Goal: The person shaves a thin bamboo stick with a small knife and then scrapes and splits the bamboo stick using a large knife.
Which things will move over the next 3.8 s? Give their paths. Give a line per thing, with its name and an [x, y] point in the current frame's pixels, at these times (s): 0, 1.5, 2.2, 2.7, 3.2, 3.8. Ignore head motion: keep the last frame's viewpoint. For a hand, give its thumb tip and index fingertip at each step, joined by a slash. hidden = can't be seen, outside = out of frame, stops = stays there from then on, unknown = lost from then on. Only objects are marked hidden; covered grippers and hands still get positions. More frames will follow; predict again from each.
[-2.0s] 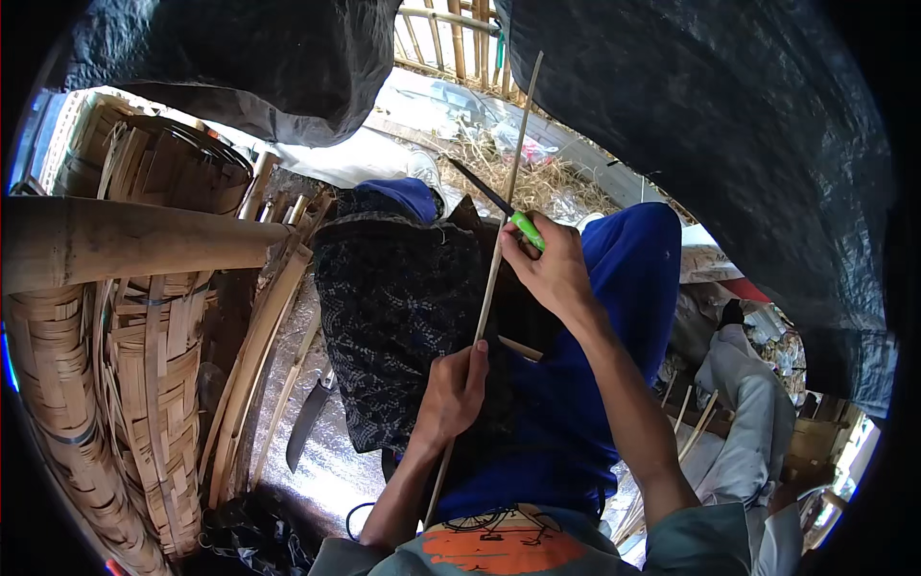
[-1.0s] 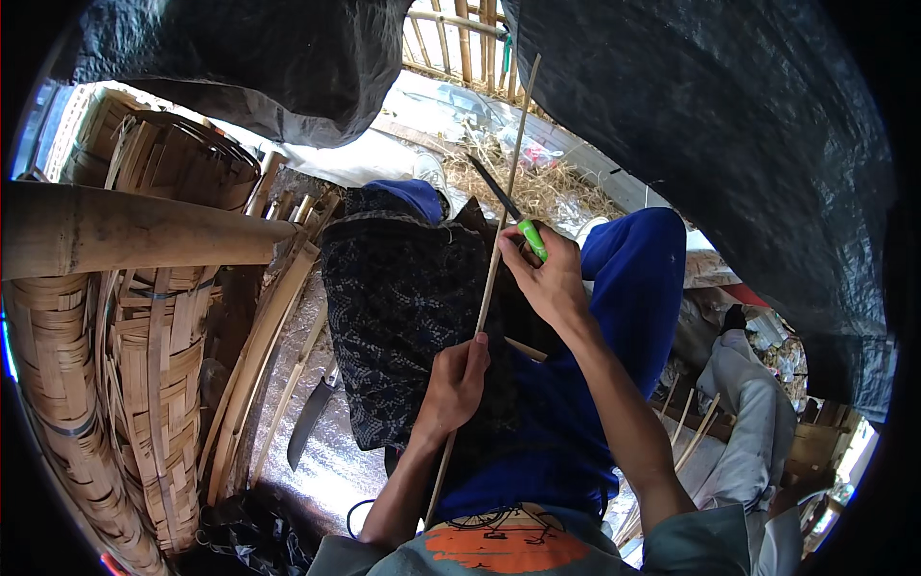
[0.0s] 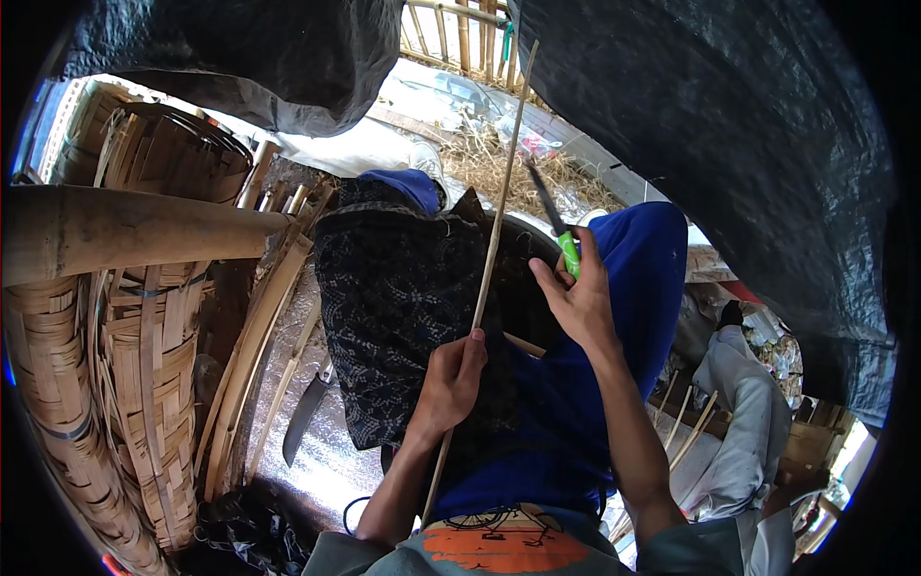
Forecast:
thin bamboo stick: [486, 285] [480, 284] [493, 287] [452, 303] [455, 330] [450, 315]
small green-handled knife: [555, 220] [524, 251] [549, 220] [495, 274] [485, 310] [536, 249]
left hand: [475, 332]/[473, 373] [472, 336]/[473, 379] [482, 339]/[475, 380] [450, 358]/[445, 365] [448, 349]/[451, 375] [442, 355]/[450, 381]
right hand: [545, 253]/[561, 244] [534, 254]/[548, 279] [558, 221]/[565, 254] [509, 276]/[515, 298] [496, 321]/[518, 323] [531, 254]/[540, 261]

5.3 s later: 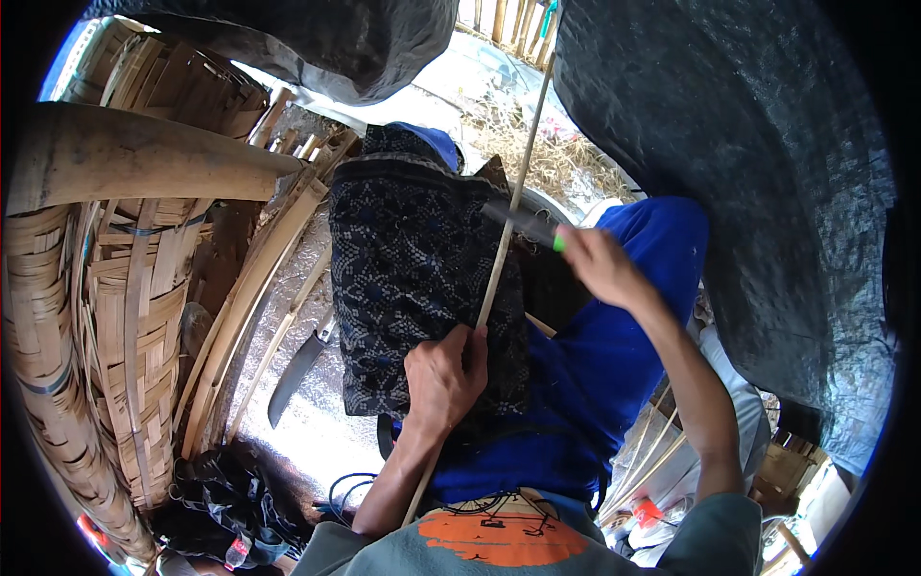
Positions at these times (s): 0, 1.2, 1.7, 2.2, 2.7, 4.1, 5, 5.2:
thin bamboo stick: [494, 281] [506, 277] [484, 281] [497, 278] [497, 257] [500, 282] [509, 283] [501, 282]
small green-handled knife: [547, 236] [552, 207] [534, 219] [548, 224] [544, 218] [553, 214] [537, 245] [528, 270]
right hand: [559, 229]/[570, 259] [567, 204]/[577, 223] [543, 222]/[551, 232] [560, 222]/[565, 237] [561, 220]/[565, 242] [563, 210]/[577, 244] [551, 239]/[563, 274] [545, 256]/[563, 293]

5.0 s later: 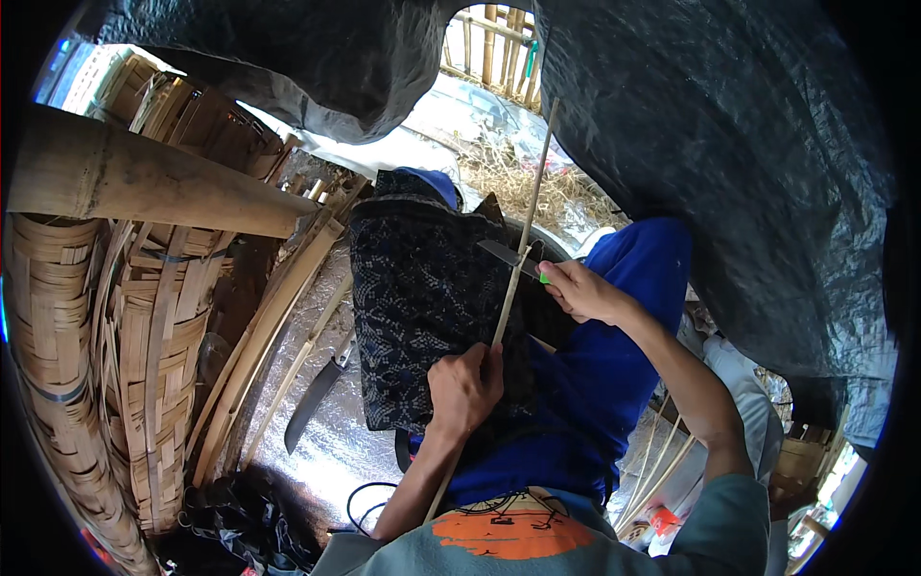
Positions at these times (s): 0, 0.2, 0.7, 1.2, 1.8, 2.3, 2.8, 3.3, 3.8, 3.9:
thin bamboo stick: [508, 304] [501, 303] [506, 308] [495, 301] stops
small green-handled knife: [531, 269] [524, 292] [535, 272] [536, 289] [550, 253] [536, 241] [523, 266] [496, 250] [546, 262] [551, 261]
right hand: [543, 263]/[557, 294] [539, 278]/[557, 310] [546, 272]/[552, 279] [546, 303]/[555, 306] [552, 248]/[554, 262] [549, 240]/[553, 254] [543, 261]/[541, 296] [502, 265]/[517, 256] [532, 282]/[537, 284] [544, 280]/[550, 276]

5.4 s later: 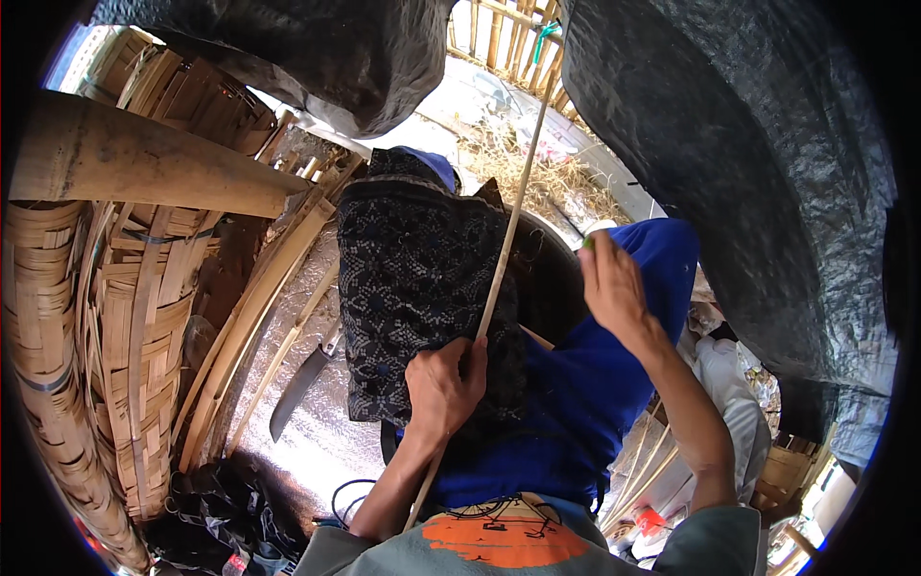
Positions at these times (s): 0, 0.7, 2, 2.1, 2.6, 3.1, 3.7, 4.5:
thin bamboo stick: [495, 291] [518, 294] [512, 267] [506, 286] [483, 299] [390, 284] [329, 200] [337, 125]
small green-handled knife: [583, 240] hidden [315, 325] [315, 325] [315, 325] [315, 325] hidden hidden
large knife with metal handle: [302, 380] [302, 380] [383, 321] [430, 299] [577, 242] [518, 199] [559, 217] [552, 173]
left hand: [482, 338]/[471, 365] [506, 358]/[495, 345] [492, 339]/[480, 343] [492, 335]/[478, 353] [475, 317]/[466, 339] [394, 281]/[365, 293] [318, 185]/[279, 187] [399, 123]/[350, 124]
right hand: [572, 260]/[585, 258] [325, 317]/[321, 310] [459, 354]/[481, 320] [533, 361]/[546, 331] [611, 362]/[607, 346] [544, 315]/[553, 296] [582, 314]/[576, 308] [532, 289]/[533, 268]

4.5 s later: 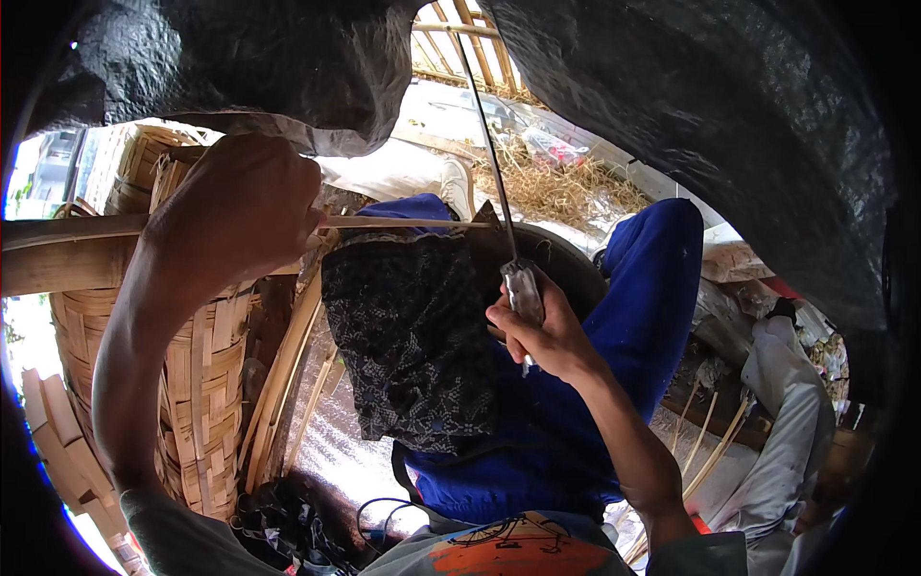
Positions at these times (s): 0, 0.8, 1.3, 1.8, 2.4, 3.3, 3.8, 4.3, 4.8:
thin bamboo stick: [273, 223] [278, 221] [289, 177] [234, 214] [242, 138] [266, 134] [284, 144] [296, 129] [296, 118]
large knife with metal handle: [502, 194] [443, 169] [452, 158] [435, 176] [489, 184] [463, 234] [447, 245] [497, 219] [483, 229]
left hand: [316, 208]/[283, 219] [334, 206]/[301, 206] [382, 199]/[349, 185] [100, 164]/[161, 138] [161, 43]/[179, 123] [256, 67]/[270, 143] [238, 75]/[266, 153] [270, 60]/[290, 144] [297, 39]/[303, 131]
right hand: [489, 310]/[498, 289] [419, 253]/[430, 237] [428, 233]/[442, 234] [422, 251]/[435, 250] [495, 300]/[508, 278] [484, 399]/[506, 392] [478, 404]/[491, 397] [503, 384]/[521, 369] [512, 388]/[519, 364]

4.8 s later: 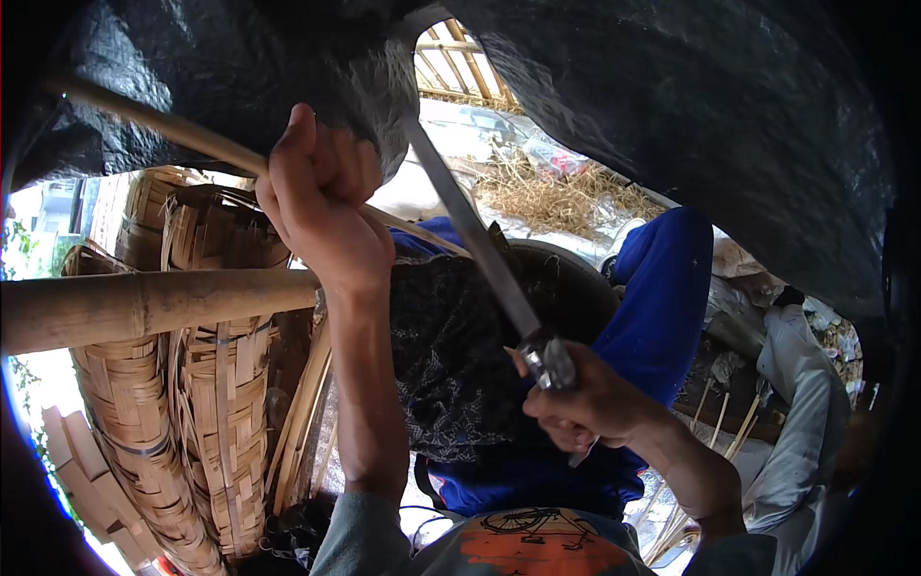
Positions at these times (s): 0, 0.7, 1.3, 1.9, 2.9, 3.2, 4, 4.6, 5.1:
thin bamboo stick: [309, 184] [239, 170] [227, 199] [284, 179] [321, 211] [295, 223] [334, 161] [357, 140] [352, 142]
large knife with metal handle: [492, 262] [500, 246] [532, 221] [523, 259] [510, 225] [578, 219] [520, 246] [514, 262] [531, 247]
left hand: [299, 104]/[316, 195] [130, 86]/[171, 153] [137, 99]/[187, 176] [207, 82]/[254, 162] [370, 189]/[395, 232] [252, 140]/[286, 229] [323, 92]/[333, 169] [374, 75]/[374, 155] [368, 72]/[369, 151]
right hand: [528, 410]/[533, 388] [538, 413]/[547, 393] [545, 414]/[556, 391] [545, 417]/[554, 396] [543, 405]/[557, 388] [582, 399]/[593, 384] [548, 412]/[563, 394] [532, 416]/[544, 396] [551, 408]/[563, 390]

